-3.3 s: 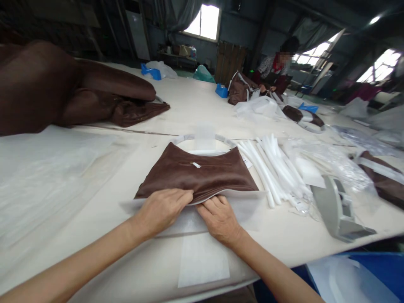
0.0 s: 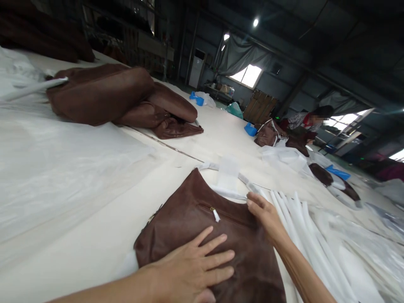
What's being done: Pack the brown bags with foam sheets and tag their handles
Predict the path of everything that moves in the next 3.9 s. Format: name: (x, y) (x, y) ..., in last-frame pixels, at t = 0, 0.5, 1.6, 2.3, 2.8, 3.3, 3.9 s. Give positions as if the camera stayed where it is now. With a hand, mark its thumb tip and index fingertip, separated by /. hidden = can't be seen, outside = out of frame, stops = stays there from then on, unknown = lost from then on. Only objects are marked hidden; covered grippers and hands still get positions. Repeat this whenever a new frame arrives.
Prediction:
brown leather handbag: (208, 240) (208, 228) (217, 248) (221, 246) (222, 246) (223, 246) (225, 243)
narrow white foam strip: (227, 175) (231, 170) (224, 245) (224, 251) (225, 252) (223, 261) (224, 260)
left hand: (210, 302)/(237, 272) (214, 274)/(230, 268) (197, 266)/(214, 269) outside/(211, 274) outside/(214, 271) outside/(211, 281) (205, 272)/(197, 278)
right hand: (248, 200)/(247, 194) (236, 162)/(235, 163) (232, 282)/(208, 253) outside outside outside (231, 276)/(233, 284)

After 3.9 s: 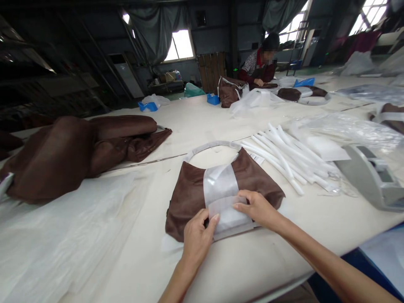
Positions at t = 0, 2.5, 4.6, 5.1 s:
left hand: (216, 215)/(216, 221) (212, 204)/(208, 216) unknown
right hand: (234, 205)/(238, 208) outside unknown

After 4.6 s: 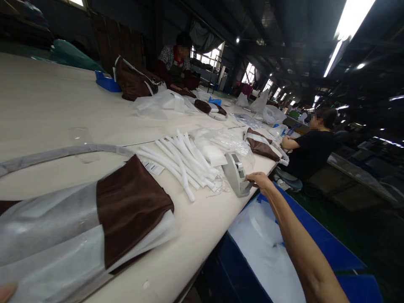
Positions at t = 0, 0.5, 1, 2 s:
brown leather handbag: hidden hidden (43, 268) (32, 272)
narrow white foam strip: hidden hidden (51, 267) (48, 275)
piece of clear tape: hidden (253, 192) (176, 248) (36, 250)

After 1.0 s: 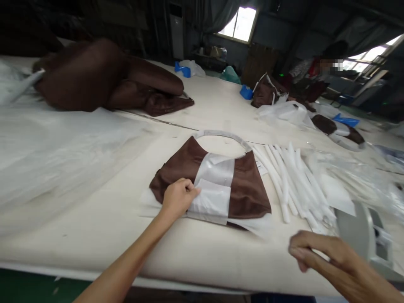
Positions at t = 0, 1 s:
piece of clear tape: (289, 248) (211, 175)
right hand: (296, 253)/(307, 272) (220, 160)/(227, 162)

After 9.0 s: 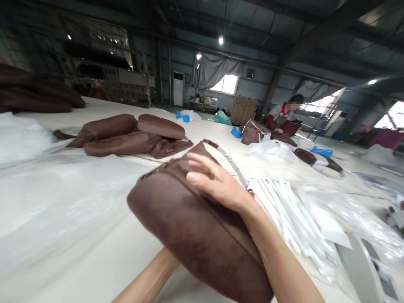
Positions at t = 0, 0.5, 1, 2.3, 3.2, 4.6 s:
brown leather handbag: (199, 223) (199, 244) (206, 267) (204, 265) (194, 260) (207, 232)
right hand: (205, 175)/(194, 160) (241, 302)/(236, 261) (227, 284)/(224, 242) (249, 200)/(251, 194) (234, 270)/(249, 247) (324, 269)/(326, 280)

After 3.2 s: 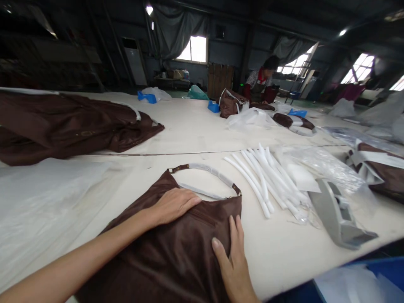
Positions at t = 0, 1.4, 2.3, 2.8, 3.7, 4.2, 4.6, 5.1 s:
brown leather handbag: (174, 248) (183, 219) (171, 222) (160, 233) (151, 239) (151, 235) (154, 227) (156, 225)
white hang tag with string: hidden (303, 208) (308, 182) (268, 199) (255, 220) (251, 223) (254, 225) (248, 230)
left hand: (202, 201)/(204, 203) (244, 199)/(239, 203) (237, 195)/(235, 199) (236, 195)/(235, 198) (229, 193)/(225, 197) (227, 192)/(224, 197) (226, 193)/(224, 196) (226, 192)/(222, 191)
right hand: (218, 243)/(231, 218) (298, 217)/(299, 225) (314, 161)/(314, 166) (270, 181)/(271, 186) (234, 197)/(232, 201) (234, 199)/(232, 201) (232, 200)/(229, 200) (233, 201)/(233, 203)

